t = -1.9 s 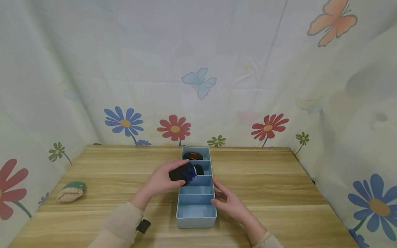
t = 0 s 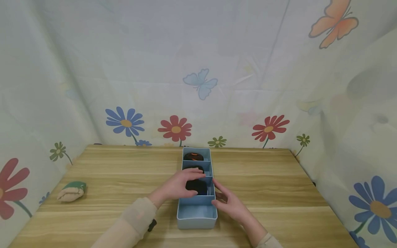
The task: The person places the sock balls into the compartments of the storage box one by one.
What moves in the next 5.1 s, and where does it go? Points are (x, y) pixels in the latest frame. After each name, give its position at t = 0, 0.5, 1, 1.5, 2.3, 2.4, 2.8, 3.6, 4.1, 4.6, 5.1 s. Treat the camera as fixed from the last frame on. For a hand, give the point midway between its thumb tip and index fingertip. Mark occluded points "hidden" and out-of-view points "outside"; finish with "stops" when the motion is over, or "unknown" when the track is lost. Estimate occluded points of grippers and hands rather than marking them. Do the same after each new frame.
left hand: (198, 182) (195, 180) (189, 181) (175, 180) (141, 175) (138, 174) (124, 172) (90, 169) (74, 168) (66, 171) (71, 178)

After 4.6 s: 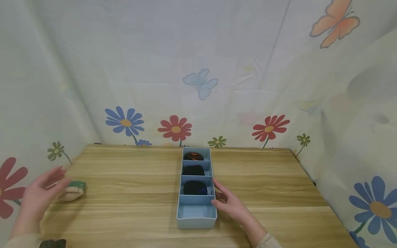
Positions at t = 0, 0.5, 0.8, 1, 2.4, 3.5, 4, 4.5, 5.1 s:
green and cream sock ball: (72, 191) (72, 191) (72, 191) (72, 191) (73, 192) (83, 188) (98, 183) (121, 179) (147, 180)
left hand: (66, 170) (71, 178) (75, 178) (77, 179) (78, 185) (88, 181) (103, 175) (125, 172) (149, 177)

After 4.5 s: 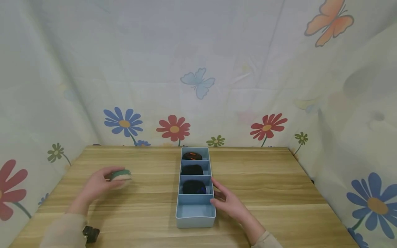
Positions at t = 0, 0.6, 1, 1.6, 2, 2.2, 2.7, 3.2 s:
green and cream sock ball: (119, 178) (145, 180) (162, 182) (185, 193) (192, 199) (194, 202) (196, 206) (195, 208)
left hand: (124, 172) (148, 177) (165, 179) (187, 190) (194, 196) (196, 198) (199, 203) (198, 201)

